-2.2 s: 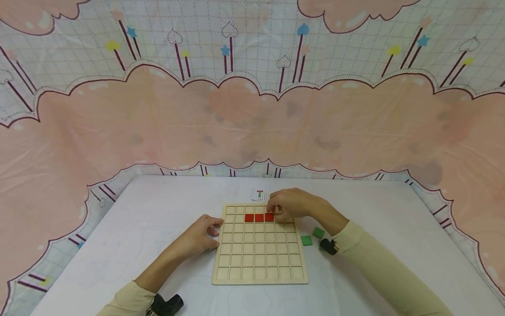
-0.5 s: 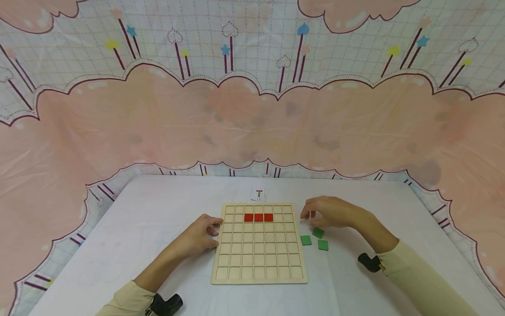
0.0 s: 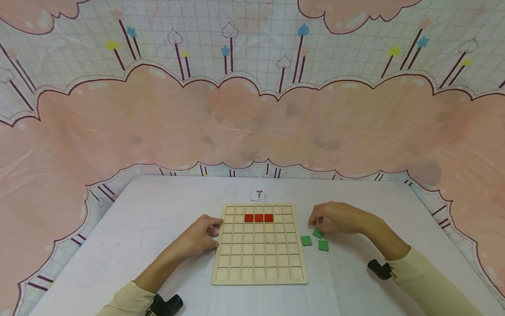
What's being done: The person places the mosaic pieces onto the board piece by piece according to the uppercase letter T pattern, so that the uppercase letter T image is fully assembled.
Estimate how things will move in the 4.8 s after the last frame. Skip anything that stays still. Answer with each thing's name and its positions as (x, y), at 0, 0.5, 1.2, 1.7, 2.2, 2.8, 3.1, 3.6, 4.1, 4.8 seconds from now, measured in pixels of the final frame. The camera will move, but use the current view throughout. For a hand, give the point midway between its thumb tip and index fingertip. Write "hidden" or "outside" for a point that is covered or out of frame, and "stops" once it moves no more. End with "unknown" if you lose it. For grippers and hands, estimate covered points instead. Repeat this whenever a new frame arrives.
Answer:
green square mosaic tile: (318, 233) (318, 233) (317, 232) (316, 231) (316, 230) (315, 228) (312, 226) (306, 223) (295, 221) (281, 220)
right hand: (309, 229) (313, 233) (312, 232) (312, 231) (311, 232) (311, 230) (309, 228) (300, 225) (290, 222) (275, 220)

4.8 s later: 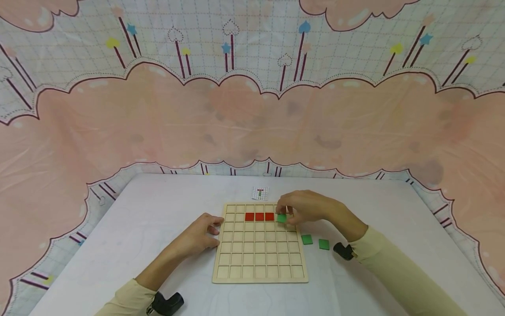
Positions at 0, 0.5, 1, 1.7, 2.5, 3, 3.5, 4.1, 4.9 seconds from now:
green square mosaic tile: (282, 219) (275, 219) (269, 221) (262, 224) stops
right hand: (276, 219) (269, 221) (262, 223) (257, 224) (255, 224) (264, 224) (280, 225) (297, 230) (303, 237)

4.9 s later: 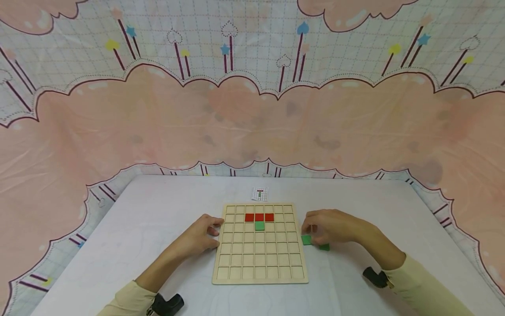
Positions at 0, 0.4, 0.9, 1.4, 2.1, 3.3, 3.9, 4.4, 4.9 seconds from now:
green square mosaic tile: (307, 240) (307, 240) (306, 240) (309, 238) (309, 238) (305, 234) (298, 230) (291, 229) (284, 227)
right hand: (303, 238) (303, 240) (303, 240) (304, 238) (303, 239) (301, 235) (294, 231) (286, 230) (279, 229)

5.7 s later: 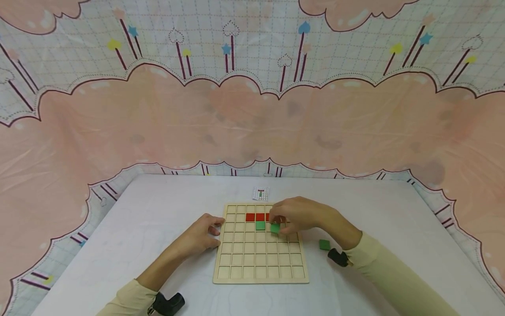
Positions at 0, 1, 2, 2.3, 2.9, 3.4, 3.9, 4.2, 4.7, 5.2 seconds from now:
green square mosaic tile: (275, 228) (264, 232) (260, 235) stops
right hand: (269, 229) (260, 233) (258, 235) (262, 235) (280, 232) (294, 232) (306, 235) (312, 237) (319, 244) (320, 246)

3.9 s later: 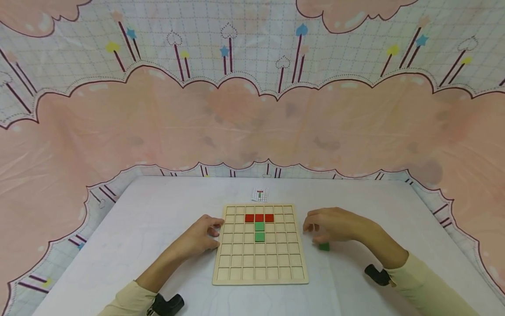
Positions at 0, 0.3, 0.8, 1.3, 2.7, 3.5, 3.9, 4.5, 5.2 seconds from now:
green square mosaic tile: (324, 247) (324, 247) (324, 247) (323, 245) (313, 239) (291, 234) (285, 234) (274, 234) hidden
right hand: (305, 236) (310, 238) (318, 245) (318, 247) (308, 240) (287, 236) (281, 235) (269, 236) unknown

